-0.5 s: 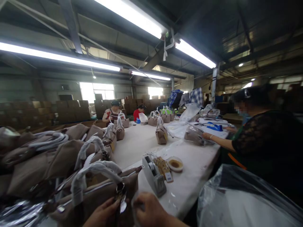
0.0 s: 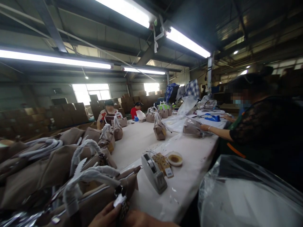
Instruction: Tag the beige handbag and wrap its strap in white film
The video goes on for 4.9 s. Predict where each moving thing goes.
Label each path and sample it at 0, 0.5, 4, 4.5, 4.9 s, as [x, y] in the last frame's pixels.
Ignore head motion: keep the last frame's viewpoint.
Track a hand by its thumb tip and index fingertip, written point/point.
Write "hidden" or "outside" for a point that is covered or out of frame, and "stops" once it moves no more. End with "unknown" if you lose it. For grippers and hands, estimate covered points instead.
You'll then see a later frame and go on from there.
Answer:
leopard-print charm with black cords: [121, 210] [122, 209] [115, 210] stops

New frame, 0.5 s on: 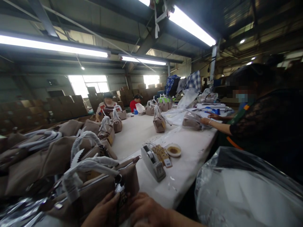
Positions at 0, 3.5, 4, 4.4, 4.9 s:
beige handbag: [97, 194] [97, 196] [97, 196] [97, 196] [99, 203]
leopard-print charm with black cords: [122, 196] [115, 196] [116, 194] [115, 195] [113, 201]
white wrapping film: hidden [124, 196] [125, 197] [124, 198] [114, 219]
left hand: [124, 194]/[124, 190] [106, 205]/[100, 197] [109, 203]/[109, 201] unknown
right hand: [135, 220]/[132, 225] [118, 211]/[119, 196] unknown

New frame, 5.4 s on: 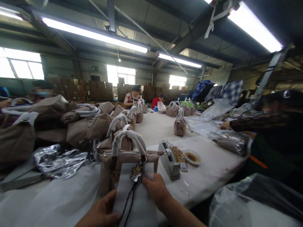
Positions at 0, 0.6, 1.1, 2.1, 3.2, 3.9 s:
leopard-print charm with black cords: [137, 173] [137, 173] [141, 173] [144, 171] hidden hidden
white wrapping film: [135, 197] [137, 187] [144, 184] [145, 179] [143, 177] [140, 180]
left hand: [123, 212]/[130, 193] [131, 177]/[132, 178] [137, 184]/[135, 172] [139, 168]/[139, 176] [141, 173]/[141, 177] [139, 172]/[139, 179]
right hand: [143, 178]/[140, 181] [144, 177]/[140, 176] [144, 178]/[142, 184] [146, 175]/[143, 175] [141, 187]/[139, 174] unknown

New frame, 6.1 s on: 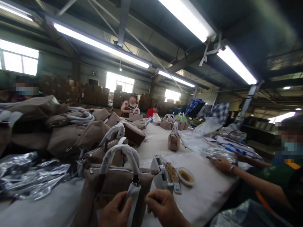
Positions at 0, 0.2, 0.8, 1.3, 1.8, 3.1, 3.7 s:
beige handbag: [116, 187] [114, 189] [111, 190] stops
white wrapping film: [132, 203] [131, 205] [133, 192] [131, 197] [131, 203] [133, 208] [132, 210]
left hand: [131, 197]/[132, 195] [131, 199]/[133, 196] [132, 203]/[134, 196] [128, 206]/[130, 202] [129, 205]/[132, 205] [131, 201]/[133, 197] [131, 200]/[132, 194]
right hand: [147, 201]/[146, 211] [131, 198]/[128, 206] [133, 194]/[131, 201] [133, 197]/[130, 204] [134, 198]/[129, 181] [137, 200]/[137, 179] [139, 196]/[140, 195]

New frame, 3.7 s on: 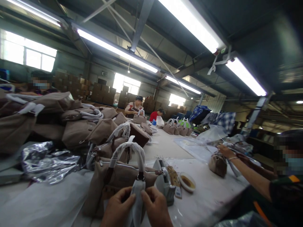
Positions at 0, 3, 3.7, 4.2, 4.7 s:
white wrapping film: [136, 203] [135, 217] [136, 213] [135, 210] [136, 210]
left hand: [136, 193]/[136, 189] [131, 225]/[134, 226] outside unknown
right hand: [144, 191]/[144, 191] outside outside outside [133, 225]/outside

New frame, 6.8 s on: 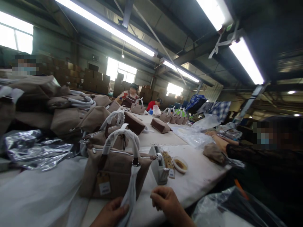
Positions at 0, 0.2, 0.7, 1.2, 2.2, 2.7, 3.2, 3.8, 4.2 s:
left hand: [128, 205]/[129, 206] [129, 206]/[128, 208] [126, 209]/[127, 206] [127, 208]/[128, 206] [130, 206]/[129, 205] [128, 203]/[128, 205] [128, 203]/[127, 205] [125, 202]/[126, 204] [123, 203]/[120, 214]
right hand: [152, 196]/[152, 203] [130, 216]/outside [134, 207]/[132, 215] [138, 211]/[135, 217] [134, 208]/[133, 216] [134, 210]/[132, 217] [136, 213]/[132, 213] [133, 211]/[128, 217] [131, 211]/[126, 221]

